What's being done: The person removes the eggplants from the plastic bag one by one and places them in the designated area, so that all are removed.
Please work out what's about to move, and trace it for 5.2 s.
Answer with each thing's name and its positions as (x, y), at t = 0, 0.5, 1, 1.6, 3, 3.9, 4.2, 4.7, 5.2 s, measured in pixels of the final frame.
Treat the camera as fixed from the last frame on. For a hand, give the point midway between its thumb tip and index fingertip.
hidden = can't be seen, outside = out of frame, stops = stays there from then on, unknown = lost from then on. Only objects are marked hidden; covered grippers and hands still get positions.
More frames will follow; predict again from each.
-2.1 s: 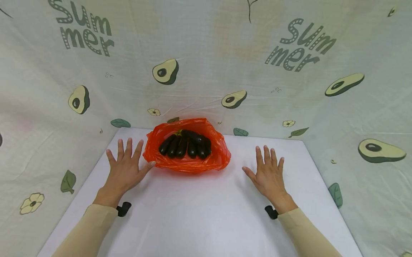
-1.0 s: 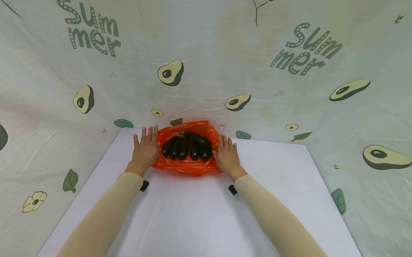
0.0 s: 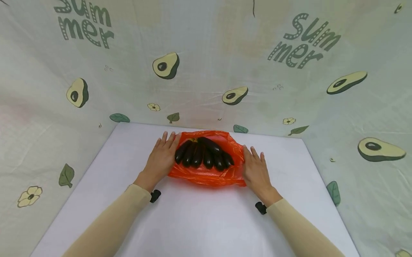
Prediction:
red plastic bag: (207, 163) (212, 166) (215, 174) (214, 171) (215, 173) stops
dark purple eggplant: (210, 145) (210, 145) (210, 145) (210, 145) (215, 155) (218, 159) (218, 161) (222, 163) (228, 160)
left hand: (176, 143) (182, 151) (185, 160) (180, 159) (188, 156) (187, 158) unknown
right hand: (246, 155) (254, 160) (258, 166) (253, 162) (214, 154) (217, 162) (217, 166) (222, 166) (225, 160)

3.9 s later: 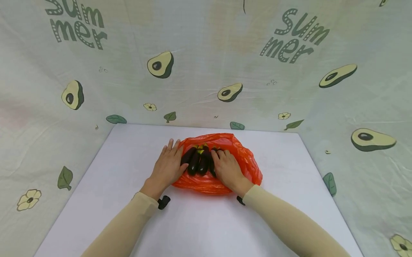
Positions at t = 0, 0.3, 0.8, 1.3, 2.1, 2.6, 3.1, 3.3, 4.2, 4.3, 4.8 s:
dark purple eggplant: (212, 153) (212, 156) (215, 157) (220, 154) (236, 140) (259, 134) (267, 139) (267, 140) (265, 151) stops
right hand: (214, 159) (214, 162) (219, 163) (222, 156) (235, 141) (261, 130) (271, 135) (272, 137) (268, 147) (267, 148) (265, 149)

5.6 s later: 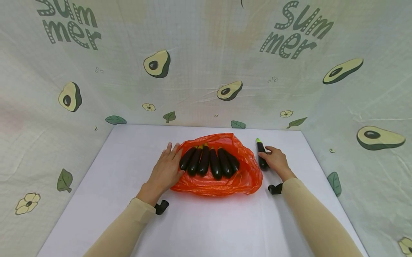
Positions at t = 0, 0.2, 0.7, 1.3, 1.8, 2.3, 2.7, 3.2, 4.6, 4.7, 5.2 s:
right hand: (267, 151) (267, 151) (266, 151) (267, 150) (268, 148) (256, 135) (222, 147) (221, 156) (219, 172) (218, 170) (216, 169)

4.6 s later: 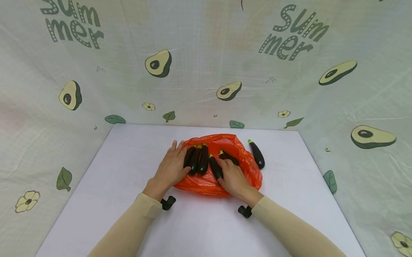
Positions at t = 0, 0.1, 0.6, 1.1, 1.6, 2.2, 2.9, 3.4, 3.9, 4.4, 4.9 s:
dark purple eggplant: (216, 167) (216, 166) (214, 164) (216, 159) (221, 156) (227, 148) (234, 143) (239, 142) (248, 138) (267, 132) (275, 141)
right hand: (218, 170) (218, 168) (215, 167) (218, 160) (223, 154) (229, 146) (235, 141) (242, 140) (252, 134) (272, 127) (280, 135)

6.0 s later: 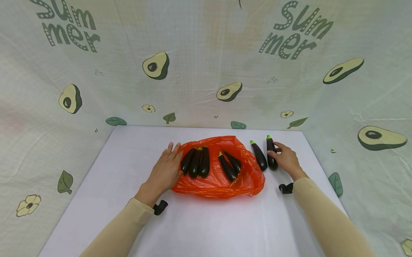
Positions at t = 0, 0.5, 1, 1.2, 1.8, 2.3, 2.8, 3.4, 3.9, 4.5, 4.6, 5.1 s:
dark purple eggplant: (227, 167) (227, 167) (227, 167) (227, 167) (227, 167) (227, 167) (223, 166) (220, 169) (220, 161) (230, 154) (231, 153) (236, 146)
right hand: (275, 148) (271, 151) (275, 149) (274, 144) (235, 147) (226, 159) (224, 165) (220, 166) (222, 162) (232, 153) (233, 151) (238, 145)

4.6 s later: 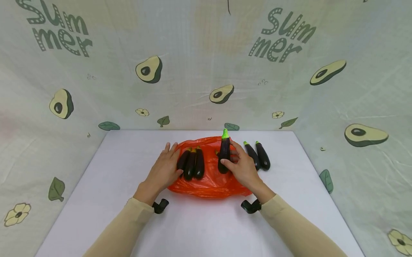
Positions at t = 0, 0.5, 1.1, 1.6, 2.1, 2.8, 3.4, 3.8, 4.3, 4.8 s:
dark purple eggplant: (225, 153) (229, 146) (231, 142) (235, 144) (255, 138) (278, 145) (274, 152) (273, 155) stops
right hand: (227, 151) (231, 145) (233, 143) (239, 142) (261, 133) (283, 139) (279, 148) (276, 150) stops

